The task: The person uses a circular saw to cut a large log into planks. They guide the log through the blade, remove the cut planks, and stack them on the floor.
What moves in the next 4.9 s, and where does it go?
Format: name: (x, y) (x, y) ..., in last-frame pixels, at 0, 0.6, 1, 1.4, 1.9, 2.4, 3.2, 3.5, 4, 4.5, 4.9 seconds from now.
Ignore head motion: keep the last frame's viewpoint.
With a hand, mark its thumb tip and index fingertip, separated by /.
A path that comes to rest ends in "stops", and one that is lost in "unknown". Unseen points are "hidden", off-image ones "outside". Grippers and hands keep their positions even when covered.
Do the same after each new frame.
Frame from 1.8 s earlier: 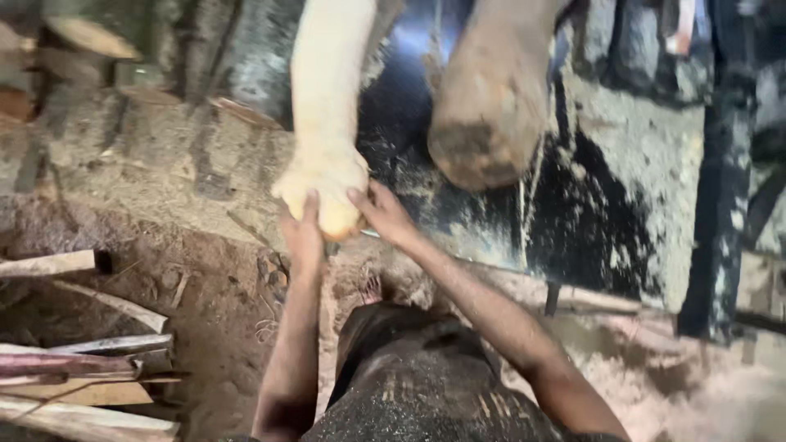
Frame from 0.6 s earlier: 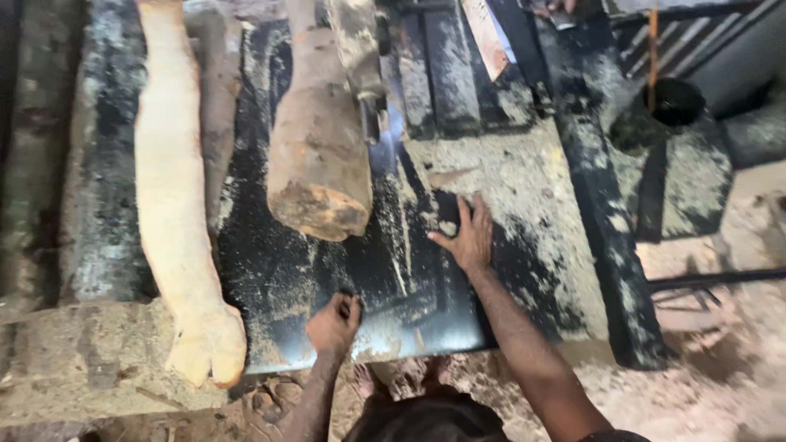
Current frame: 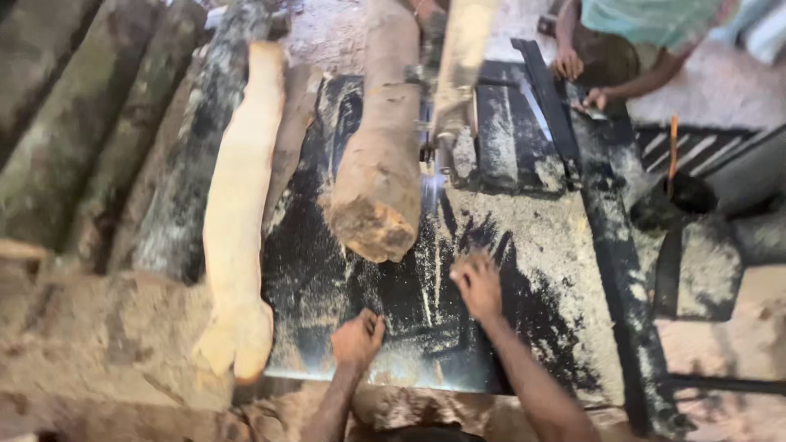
small wood scrap: (452, 290) (420, 337) (416, 342) (14, 316) hidden hidden hidden hidden hidden hidden hidden
left hand: (383, 317)/(375, 325) (398, 340)/(391, 324) (400, 366)/(401, 359) (61, 356)/(68, 320) (353, 332)/(347, 332) (387, 314)/(383, 321) (355, 302)/(357, 300) (354, 305)/(354, 299) (334, 302)/(331, 307) (339, 297)/(333, 314) (337, 298)/(331, 318)
right hand: (454, 274)/(456, 264) (436, 329)/(422, 337) (438, 328)/(421, 335) (444, 334)/(456, 320) (384, 351)/(401, 309) (359, 329)/(366, 296) (403, 321)/(405, 305) (458, 313)/(463, 303) (463, 321)/(462, 311) (453, 310)/(457, 299) (453, 307)/(457, 298)

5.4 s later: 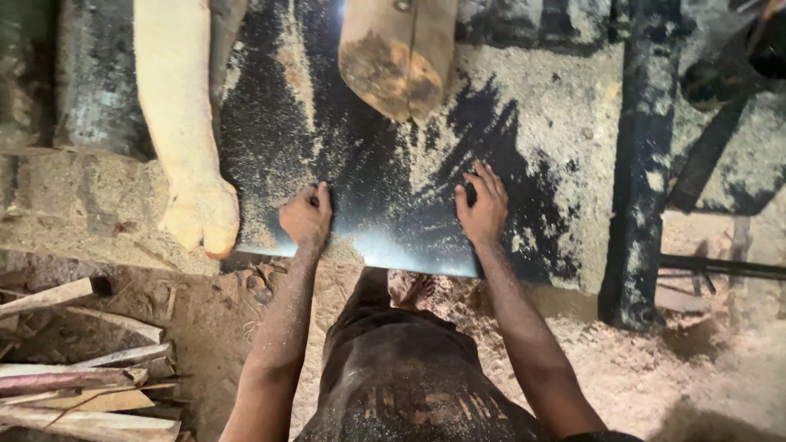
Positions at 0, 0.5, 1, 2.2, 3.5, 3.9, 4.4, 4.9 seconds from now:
thick brown log: (395, 47) (395, 47) (404, 36) (417, 83) (437, 80) (445, 87) (439, 97) (426, 121)
left hand: (323, 184)/(319, 202) (324, 157)/(333, 174) (395, 21)/(379, 32) (357, 89)/(378, 101) (391, 78)/(377, 64) (395, 81)/(378, 68) (392, 91)/(377, 76) (384, 100)/(379, 89)
right hand: (460, 188)/(466, 176) (473, 145)/(479, 138) (452, 42)/(483, 29) (436, 82)/(469, 70) (421, 81)/(454, 59) (429, 92)/(451, 76) (425, 100)/(456, 89) (424, 110)/(446, 96)

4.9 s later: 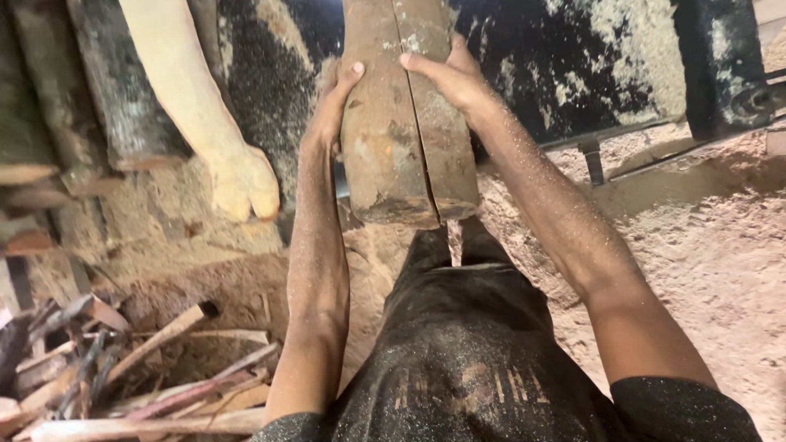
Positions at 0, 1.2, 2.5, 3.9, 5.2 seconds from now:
thick brown log: (399, 80) (411, 143) (432, 186) (374, 184) (211, 46)
left hand: (356, 71)/(356, 58) (351, 184)/(388, 172) (375, 252)/(410, 235) (484, 366)/(470, 358) (263, 198)/(199, 131)
right hand: (406, 63)/(433, 34) (479, 162)/(446, 182) (501, 216)/(467, 221) (511, 226)/(489, 233) (294, 64)/(299, 35)

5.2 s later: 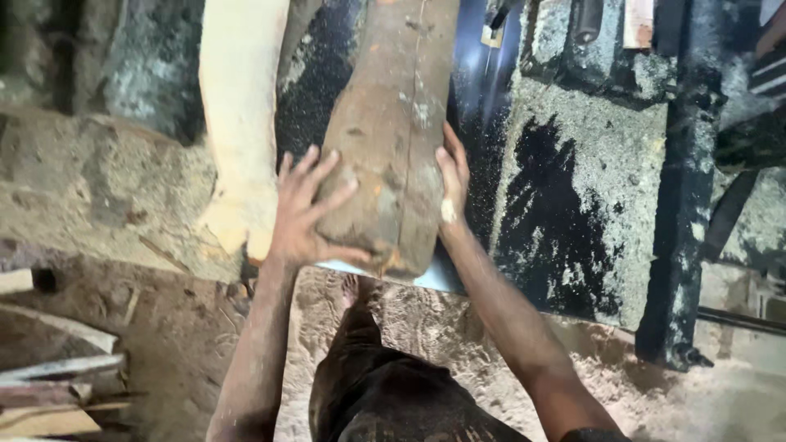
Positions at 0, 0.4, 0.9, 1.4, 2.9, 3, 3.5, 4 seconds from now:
thick brown log: (395, 110) (378, 49) (374, 69) (338, 94) (357, 117) (357, 119) (320, 106) (276, 74)
left hand: (370, 262)/(356, 183) (366, 213)/(336, 131) (348, 224)/(297, 183) (352, 240)/(306, 213) (332, 233)/(325, 215) (332, 231)/(327, 217) (309, 219)/(297, 198) (368, 258)/(361, 247)
right hand: (438, 153)/(442, 126) (440, 140)/(441, 122) (496, 247)/(508, 232) (499, 250)/(506, 237) (344, 253)/(365, 199) (343, 255)/(365, 203) (322, 241)/(363, 175) (440, 234)/(439, 227)

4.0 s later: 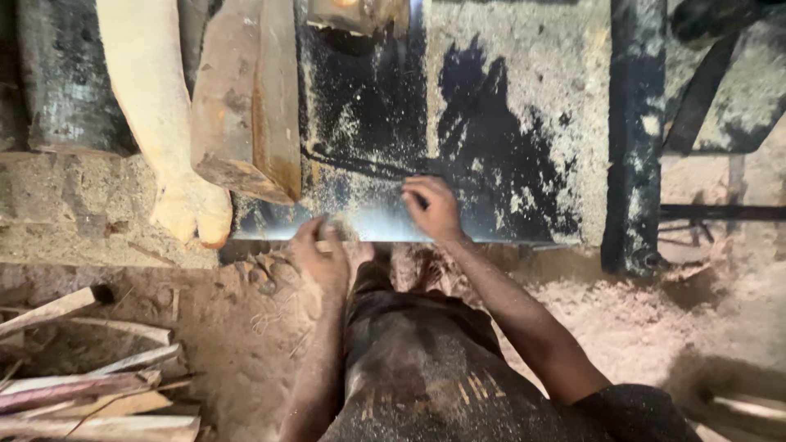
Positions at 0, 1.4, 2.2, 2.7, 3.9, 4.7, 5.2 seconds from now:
sawn timber with pale face: (350, 15) (372, 40) (367, 116) (376, 181) (309, 243) (230, 210) (231, 154)
long thin offcut strip: hidden (400, 68) (387, 116) (398, 163) (371, 216) (427, 206) (386, 195)
left hand: (330, 230)/(322, 221) (395, 90)/(345, 47) (376, 155)/(334, 109) (393, 194)/(348, 155) (361, 378)/(350, 311) (349, 276)/(358, 243) (349, 218)/(349, 215)
right hand: (402, 197)/(401, 191) (387, 99)/(402, 95) (369, 160)/(389, 143) (383, 202)/(406, 184) (365, 281)/(369, 272) (451, 349)/(458, 339) (417, 352)/(429, 344)

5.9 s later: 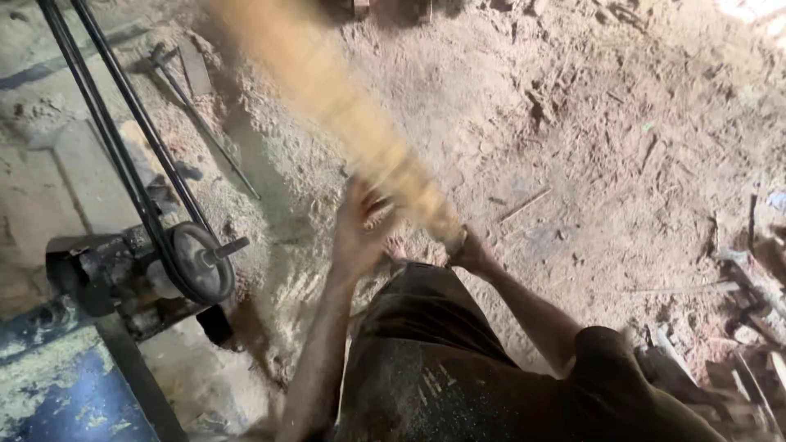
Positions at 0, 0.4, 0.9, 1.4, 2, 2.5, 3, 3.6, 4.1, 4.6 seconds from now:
sawn timber with pale face: outside outside outside outside outside outside outside (39, 336) (41, 305) (67, 317)
left hand: (400, 210)/(363, 166) (505, 120)/(485, 92) (376, 238)/(364, 239) (348, 297)/(337, 298) (288, 251)/(267, 264) (281, 253)/(269, 264) (244, 259)/(231, 270) (149, 214)/(138, 270) (167, 223)/(134, 277) (186, 223)/(155, 277)
right hand: (439, 257)/(452, 216) (482, 110)/(465, 82) (438, 137)/(418, 131) (372, 164)/(358, 165) (284, 177)/(268, 173) (269, 177)/(265, 170) (238, 207)/(235, 199) (192, 243)/(175, 217) (203, 256)/(179, 220) (222, 255)/(208, 225)

